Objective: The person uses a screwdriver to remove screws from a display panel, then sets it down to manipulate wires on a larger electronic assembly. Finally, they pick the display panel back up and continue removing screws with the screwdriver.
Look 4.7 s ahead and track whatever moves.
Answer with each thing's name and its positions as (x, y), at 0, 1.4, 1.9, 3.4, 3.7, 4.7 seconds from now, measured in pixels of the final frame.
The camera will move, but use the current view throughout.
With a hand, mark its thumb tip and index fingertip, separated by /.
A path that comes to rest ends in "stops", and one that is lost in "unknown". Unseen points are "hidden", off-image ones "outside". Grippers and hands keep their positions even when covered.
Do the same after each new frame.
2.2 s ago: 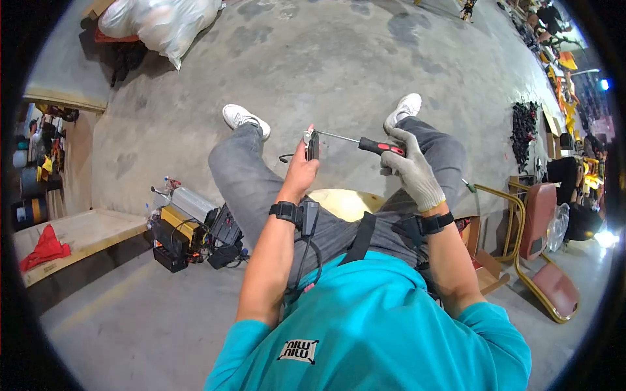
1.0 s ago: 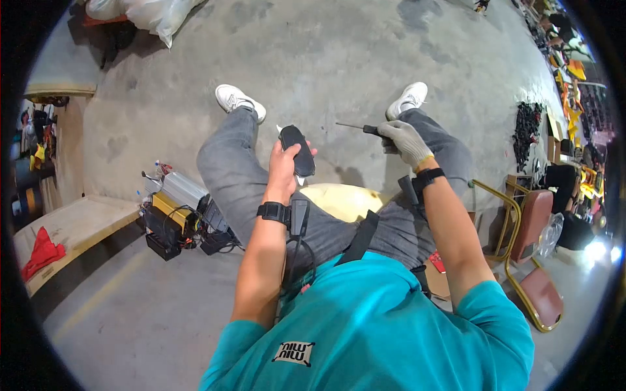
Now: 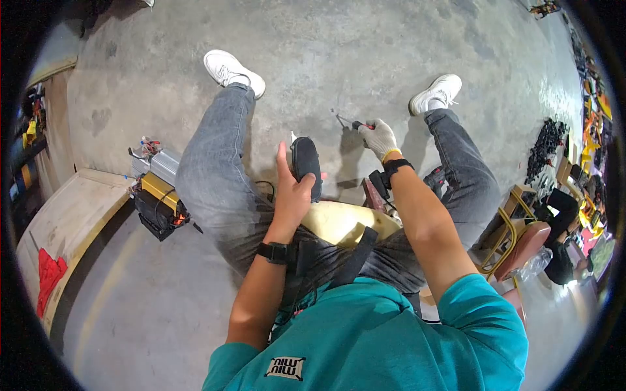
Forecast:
black display panel with metal bracket: (306, 167) (323, 191) (322, 190) (319, 177) (322, 180) (327, 171)
red and black screwdriver: (356, 125) (395, 234) (396, 235) (405, 232) (405, 231) (396, 232)
left hand: (310, 174)/(291, 144) (325, 185)/(334, 179) (326, 183)/(332, 181) (322, 180)/(315, 150) (327, 189)/(328, 156) (329, 192)/(323, 145)
right hand: (359, 126)/(366, 126) (415, 254)/(412, 230) (416, 254)/(413, 232) (424, 251)/(429, 229) (426, 254)/(433, 228) (413, 255)/(424, 228)

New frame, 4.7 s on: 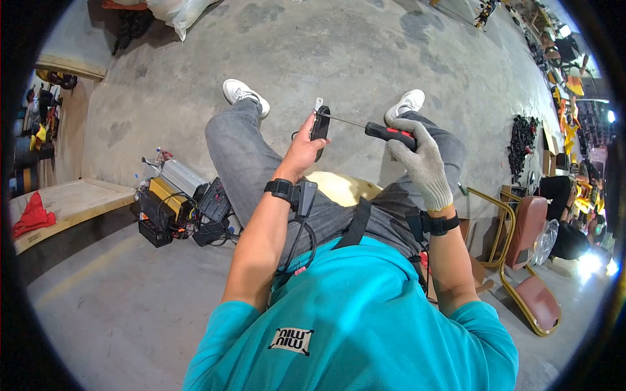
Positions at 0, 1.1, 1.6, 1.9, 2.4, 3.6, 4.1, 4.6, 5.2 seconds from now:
right hand: (393, 144)/(395, 127) (390, 142)/(396, 121) (393, 133)/(401, 122) (392, 133)/(401, 122) (391, 133)/(402, 117) (390, 131)/(404, 110) (393, 132)/(403, 118) (392, 133)/(403, 114) (392, 136)/(399, 119)

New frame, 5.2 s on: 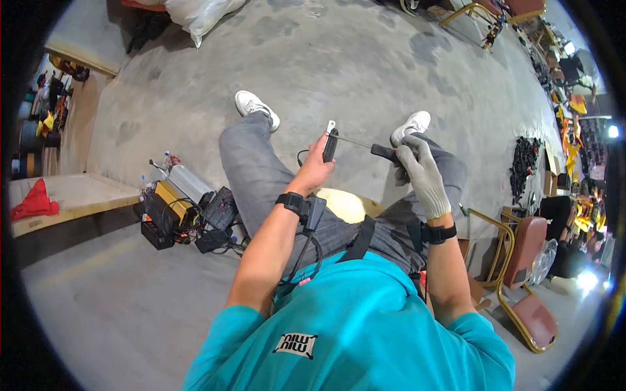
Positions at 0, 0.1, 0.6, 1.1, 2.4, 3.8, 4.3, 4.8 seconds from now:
black display panel with metal bracket: (331, 146) (331, 145) (332, 144) (332, 144) (315, 149) (322, 151) (328, 149) (328, 151)
red and black screwdriver: (378, 150) (376, 149) (373, 149) (376, 148) (357, 142) (375, 131) (380, 155) (380, 164)
left hand: (333, 164)/(327, 132) (333, 163)/(327, 131) (333, 161)/(326, 131) (331, 163)/(328, 129) (319, 149)/(303, 140) (328, 152)/(331, 147) (333, 152)/(336, 141) (334, 151)/(337, 146)
right hand: (399, 158)/(406, 141) (397, 157)/(405, 138) (395, 159)/(395, 143) (398, 157)/(400, 143) (360, 141)/(363, 146) (388, 134)/(385, 135) (400, 161)/(393, 157) (401, 169)/(394, 165)

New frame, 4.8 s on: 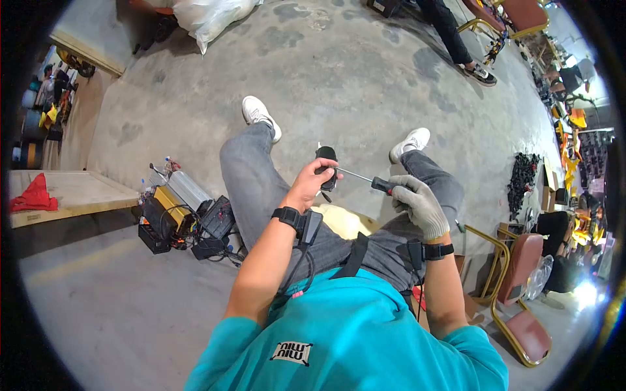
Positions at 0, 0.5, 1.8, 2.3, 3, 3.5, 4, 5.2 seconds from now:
red and black screwdriver: (378, 183) (380, 185) (383, 185) (386, 186) (387, 188) (390, 192) stops
left hand: (332, 168)/(336, 163) (332, 167)/(336, 166) (331, 165)/(333, 166) (333, 166)/(336, 169) (335, 168)/(337, 169) (339, 172)/(340, 173) stops
right hand: (398, 189)/(391, 184) (401, 193)/(393, 186) (402, 195)/(396, 188) (405, 196)/(399, 189) (406, 198)/(400, 191) (413, 195)/(407, 200) (413, 206)/(410, 195) (411, 203)/(410, 191)

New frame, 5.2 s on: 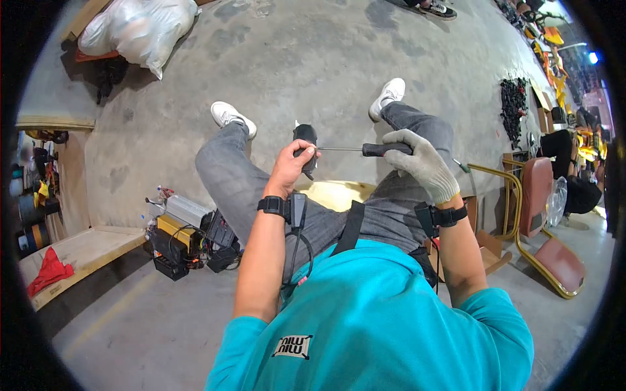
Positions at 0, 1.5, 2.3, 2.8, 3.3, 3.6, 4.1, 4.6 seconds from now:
black display panel with metal bracket: (306, 148) (334, 156) (337, 157) (320, 156) (297, 142) stops
red and black screwdriver: (370, 150) (339, 136) (341, 131) (331, 129) (359, 143) stops
left hand: (314, 148)/(315, 150) (327, 163)/(328, 166) (319, 150)/(338, 158) (309, 141)/(337, 152) (283, 132)/(308, 136) stops
right hand: (390, 157)/(387, 145) (358, 141)/(348, 137) (366, 132)/(352, 127) (357, 134)/(343, 127) (380, 151)/(375, 137) (378, 151)/(373, 138) (378, 151)/(375, 138) (382, 150)/(379, 133)

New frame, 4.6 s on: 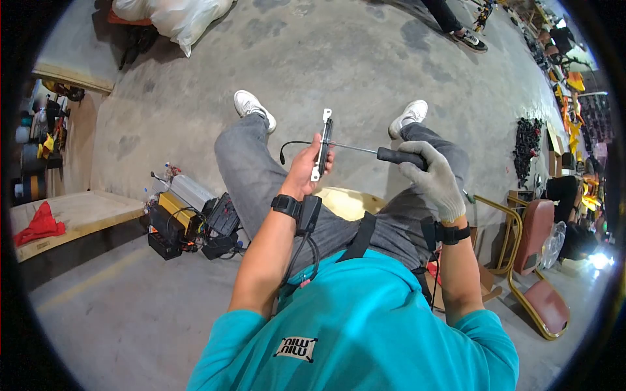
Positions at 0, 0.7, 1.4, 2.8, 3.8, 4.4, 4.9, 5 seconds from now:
black display panel with metal bracket: (323, 146) (324, 146) (324, 145) (323, 146) (309, 146) stops

